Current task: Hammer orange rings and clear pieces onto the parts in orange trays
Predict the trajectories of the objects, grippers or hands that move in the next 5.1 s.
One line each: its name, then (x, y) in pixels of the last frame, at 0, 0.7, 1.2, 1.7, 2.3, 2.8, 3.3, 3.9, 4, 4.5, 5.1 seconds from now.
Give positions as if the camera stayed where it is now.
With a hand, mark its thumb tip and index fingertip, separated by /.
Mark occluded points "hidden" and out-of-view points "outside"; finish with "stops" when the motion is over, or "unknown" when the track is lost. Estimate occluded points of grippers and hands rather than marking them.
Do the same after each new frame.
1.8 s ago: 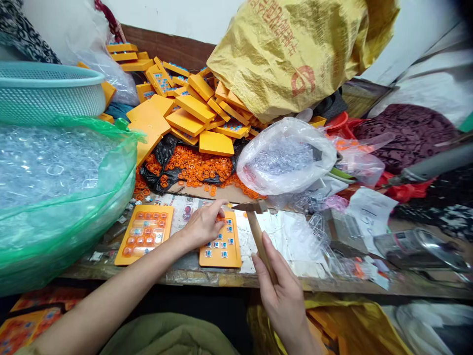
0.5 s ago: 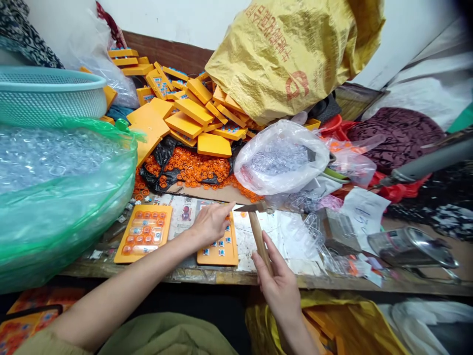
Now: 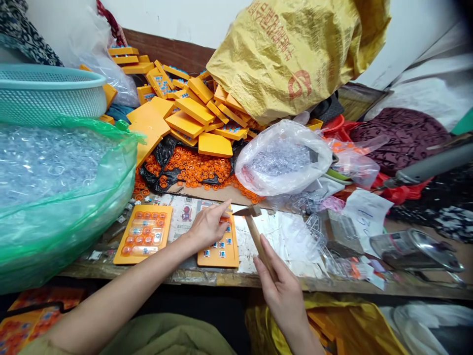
wooden-handled hammer: (258, 243) (267, 246) (261, 253) (255, 255) (267, 248) (272, 250) (258, 254) (244, 260) (245, 260) (266, 247) (267, 249)
left hand: (225, 223)/(230, 200) (212, 194)/(215, 194) (215, 220)/(222, 208) (228, 230)/(233, 212) (222, 199)/(226, 195) (214, 199)/(219, 200) (215, 237)/(224, 214) (216, 238)/(222, 218) (216, 234)/(222, 216) (203, 191)/(206, 189) (196, 203)/(198, 204)
right hand: (256, 259)/(257, 235) (260, 252)/(272, 236) (257, 268)/(262, 247) (259, 275)/(257, 249) (261, 260)/(270, 242) (263, 257)/(277, 242) (257, 279)/(256, 252) (248, 281)/(244, 256) (248, 279)/(245, 255) (258, 255)/(268, 237) (258, 255)/(271, 238)

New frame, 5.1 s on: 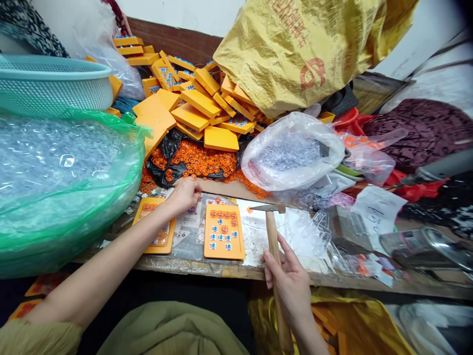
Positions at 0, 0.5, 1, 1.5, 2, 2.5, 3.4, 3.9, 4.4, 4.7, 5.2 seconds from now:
wooden-handled hammer: (273, 244) (254, 253) (251, 261) (245, 264) (247, 262) (261, 249) (255, 262) (289, 242) (287, 256) (259, 265) (257, 265)
small orange ring: (250, 210) (250, 210) (250, 210) (250, 210) (250, 210) (250, 210) (250, 210) (253, 210) (243, 217) (226, 237) (223, 238)
left hand: (202, 197)/(204, 198) (204, 233)/(207, 235) (199, 233)/(206, 226) (213, 237)/(218, 224) (209, 238)/(216, 222) unknown
right hand: (265, 249)/(277, 233) (250, 269)/(254, 247) (250, 279)/(249, 255) (252, 287)/(247, 258) (250, 284)/(246, 255) (254, 261)/(264, 243) (257, 281)/(256, 256) (276, 246)/(294, 234) (275, 266)/(289, 248) (263, 290)/(263, 263) (261, 288)/(257, 260)

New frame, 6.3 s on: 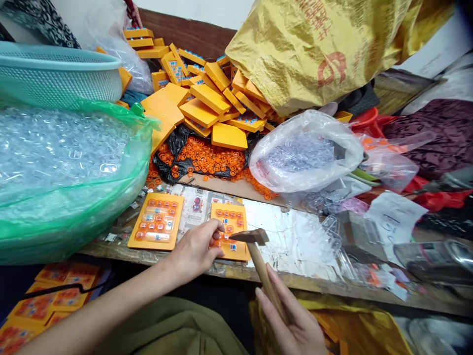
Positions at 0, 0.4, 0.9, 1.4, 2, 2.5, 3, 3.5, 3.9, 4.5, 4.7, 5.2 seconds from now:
wooden-handled hammer: (262, 270) (249, 277) (259, 276) (249, 277) (274, 247) (271, 237) (271, 245) stops
orange tray with blue parts: (229, 232) (229, 232) (229, 232) (229, 232) (228, 231) (226, 232) (228, 245) stops
left hand: (219, 251)/(222, 237) (218, 248)/(224, 236) (222, 246)/(229, 229) (217, 248)/(214, 229) (220, 246)/(210, 226) (229, 221)/(224, 214) (220, 233)/(221, 220) (218, 229)/(222, 220) (213, 225)/(220, 219) (215, 226)/(218, 219) stops
right hand: (261, 294)/(262, 268) (254, 303)/(252, 272) (260, 299)/(261, 272) (254, 304)/(254, 272) (267, 252)/(271, 235) (258, 249)/(247, 238) (328, 222)/(313, 216) (242, 235)/(234, 228) (235, 236)/(224, 232) (385, 225)/(376, 218) (370, 229)/(361, 223) (312, 238)/(304, 231)

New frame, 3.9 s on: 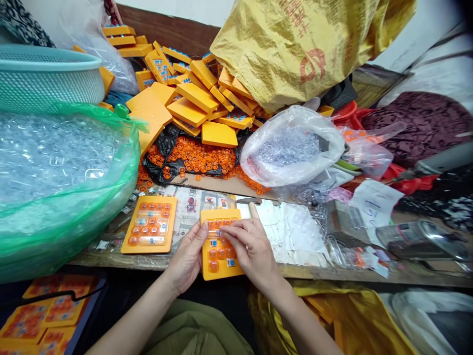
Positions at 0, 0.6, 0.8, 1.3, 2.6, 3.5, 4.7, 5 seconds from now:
orange tray with blue parts: (222, 243) (222, 239) (223, 239) (223, 240) (226, 246) (226, 242) (223, 239) (218, 232)
left hand: (207, 223)/(214, 217) (209, 224)/(212, 217) (209, 225)/(212, 218) (209, 226)/(212, 218) (225, 231)/(218, 217) (220, 255)/(217, 224) (228, 261)/(216, 220) (232, 257)/(212, 222)
right hand: (229, 232)/(218, 229) (366, 210)/(358, 204) (353, 215)/(345, 210) (302, 228)/(295, 222) (239, 231)/(246, 212) (293, 209)/(285, 208) (245, 253)/(251, 247) (241, 257)/(245, 246)

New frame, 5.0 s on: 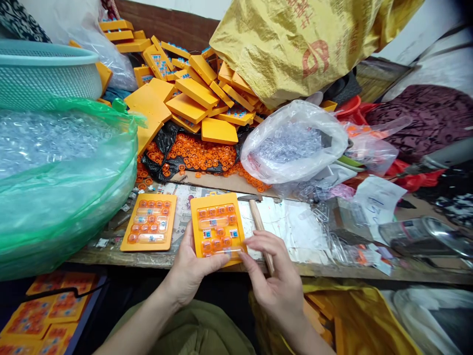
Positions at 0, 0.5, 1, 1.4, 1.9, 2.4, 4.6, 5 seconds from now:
orange tray with blue parts: (218, 230) (216, 226) (219, 229) (219, 228) (217, 229) (219, 230) (214, 240) (218, 231)
left hand: (233, 255)/(212, 220) (227, 244)/(209, 218) (227, 249)/(213, 222) (226, 246)/(213, 219) (227, 248)/(210, 222) (227, 251)/(213, 222) (203, 215)/(211, 211) (201, 216)/(208, 210)
right hand: (242, 255)/(246, 244) (242, 211)/(242, 203) (268, 150)/(268, 146) (248, 222)/(235, 213) (244, 234)/(247, 220) (233, 238)/(231, 230) (70, 153)/(53, 145) (210, 207)/(206, 207)

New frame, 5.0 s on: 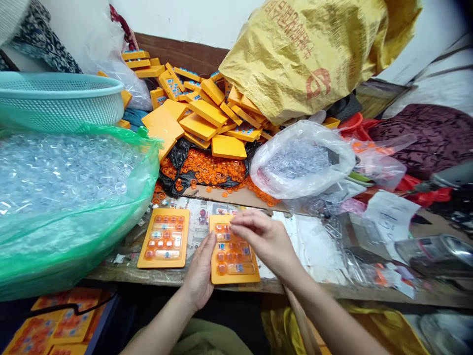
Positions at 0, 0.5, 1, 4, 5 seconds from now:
right hand: (228, 225)/(225, 226) (230, 252)/(220, 250) (228, 245)/(247, 216) (159, 267)/(158, 245) (295, 238)/(297, 227)

